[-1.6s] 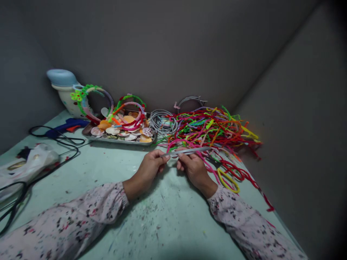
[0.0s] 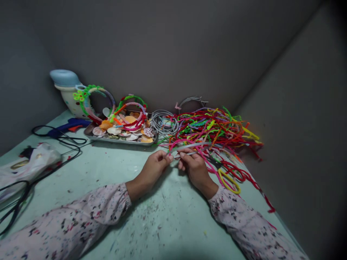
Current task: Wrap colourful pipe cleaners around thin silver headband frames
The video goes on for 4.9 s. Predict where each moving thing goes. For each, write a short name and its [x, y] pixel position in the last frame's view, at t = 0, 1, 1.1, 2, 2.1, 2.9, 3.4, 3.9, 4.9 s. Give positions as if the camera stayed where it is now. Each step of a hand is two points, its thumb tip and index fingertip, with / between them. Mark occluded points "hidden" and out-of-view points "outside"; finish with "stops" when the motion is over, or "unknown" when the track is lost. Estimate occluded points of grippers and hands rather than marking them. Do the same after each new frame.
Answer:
thin silver headband frame, partly wrapped: [190, 146] [189, 153] [190, 160] [182, 128] [182, 128] [184, 133] [186, 139] [186, 137] [193, 157]
pink pipe cleaner: [201, 153] [200, 149] [200, 149] [204, 151] [204, 151] [207, 153] [205, 144] [206, 145] [215, 157]
left hand: [174, 157]/[168, 162] [173, 159]/[170, 157] [172, 158]/[170, 156] [173, 156]/[172, 154] [173, 156]/[172, 154] [174, 157]/[173, 156] [175, 158]/[174, 157] [174, 157]/[173, 158] [183, 172]/[178, 175]
right hand: [181, 153]/[177, 152] [180, 152]/[177, 155] [181, 151]/[177, 152] [184, 151]/[181, 153] [184, 151]/[181, 150] [184, 151]/[182, 150] [184, 152]/[181, 150] [184, 151]/[182, 149] [190, 161]/[187, 158]

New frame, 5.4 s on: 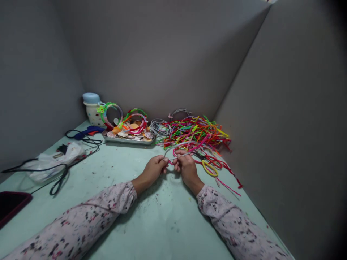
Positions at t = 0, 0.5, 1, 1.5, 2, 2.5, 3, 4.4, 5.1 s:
thin silver headband frame, partly wrapped: [178, 145] [175, 142] [165, 132] [168, 133] [173, 138] [178, 157] [179, 152] stops
pink pipe cleaner: [185, 147] [182, 150] [185, 149] [196, 154] [194, 157] [188, 168] [197, 165] stops
left hand: [170, 159]/[168, 165] [168, 157]/[165, 164] [163, 153]/[161, 159] [168, 157]/[166, 162] [169, 160]/[166, 165] [169, 160]/[168, 164] [170, 161]/[170, 167] [169, 163]/[168, 161] [168, 162]/[167, 161]
right hand: [178, 154]/[177, 153] [178, 154]/[175, 151] [186, 151]/[179, 154] [173, 158]/[171, 159] [174, 157]/[172, 161] [176, 157]/[173, 166] [175, 157]/[173, 161] [174, 155]/[174, 165] [175, 155]/[173, 166]

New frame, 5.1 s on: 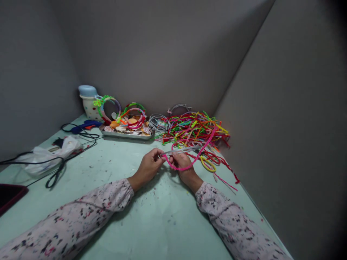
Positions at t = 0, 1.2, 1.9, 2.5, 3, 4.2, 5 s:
thin silver headband frame, partly wrapped: [179, 150] [180, 153] [180, 157] [180, 154] [178, 158] [173, 138] [177, 152]
pink pipe cleaner: [195, 160] [187, 154] [182, 150] [183, 150] [183, 149] [184, 149] [188, 153]

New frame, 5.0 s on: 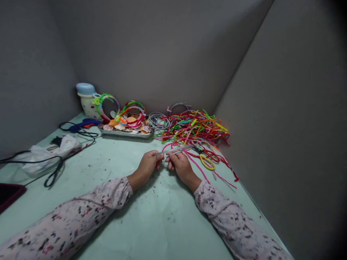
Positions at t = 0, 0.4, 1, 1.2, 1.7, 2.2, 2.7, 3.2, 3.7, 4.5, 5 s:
thin silver headband frame, partly wrapped: [177, 150] [174, 141] [174, 143] [178, 150] [179, 164] [179, 160] [179, 152] [180, 152] [180, 157] [179, 153] [177, 157]
pink pipe cleaner: [188, 152] [187, 151] [189, 153] [188, 153] [190, 153] [190, 153] [192, 154] [194, 155] [196, 154] [195, 150] [193, 148]
left hand: [164, 154]/[161, 160] [165, 152]/[163, 159] [165, 154]/[162, 160] [166, 154]/[165, 158] [167, 157]/[163, 156] [165, 156]/[165, 153] [166, 155]/[166, 152] [165, 156]/[166, 153] [166, 156]/[167, 156] [165, 157]/[166, 156] [165, 159]/[166, 160]

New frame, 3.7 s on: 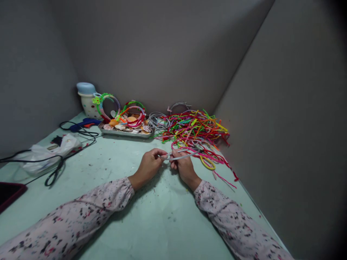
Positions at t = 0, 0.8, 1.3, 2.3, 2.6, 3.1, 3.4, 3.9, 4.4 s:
thin silver headband frame, partly wrapped: [180, 157] [179, 153] [177, 157] [177, 151] [176, 150] [172, 140] [168, 139] [158, 127] [164, 133]
pink pipe cleaner: [196, 155] [196, 150] [193, 148] [191, 146] [189, 145] [183, 143] [181, 143] [184, 132] [185, 138]
left hand: [167, 156]/[167, 156] [165, 157]/[166, 156] [165, 159]/[166, 159] [166, 157]/[165, 162] [166, 156]/[164, 162] [165, 152]/[163, 158] [164, 150]/[163, 157] [165, 149]/[162, 156] [168, 154]/[165, 159]
right hand: [173, 150]/[171, 159] [172, 150]/[171, 160] [171, 150]/[170, 161] [171, 151]/[170, 160] [171, 151]/[171, 158] [174, 149]/[170, 151] [175, 148]/[172, 147] [168, 156]/[165, 152] [173, 150]/[170, 150]

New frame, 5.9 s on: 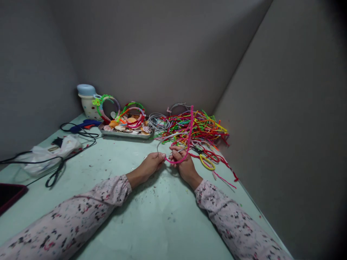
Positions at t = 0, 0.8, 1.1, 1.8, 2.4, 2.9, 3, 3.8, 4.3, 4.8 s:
thin silver headband frame, partly wrapped: [169, 136] [175, 143] [176, 149] [175, 144] [175, 146] [176, 145] [176, 145] [176, 145] [177, 148] [178, 150]
pink pipe cleaner: [189, 144] [192, 148] [188, 152] [193, 151] [195, 150] [196, 151] [196, 152] [195, 153] [193, 153] [190, 153]
left hand: [168, 154]/[162, 163] [166, 153]/[163, 160] [165, 152]/[161, 161] [166, 152]/[161, 161] [163, 157]/[164, 154] [164, 155]/[164, 153] [164, 155]/[164, 153] [165, 155]/[164, 154] [165, 155]/[162, 155] [166, 155]/[162, 156]
right hand: [173, 151]/[170, 148] [173, 151]/[171, 155] [172, 151]/[170, 158] [171, 151]/[170, 158] [173, 149]/[171, 156] [173, 149]/[170, 156] [173, 149]/[170, 156] [173, 150]/[170, 156] [173, 150]/[169, 158] [171, 151]/[168, 158]

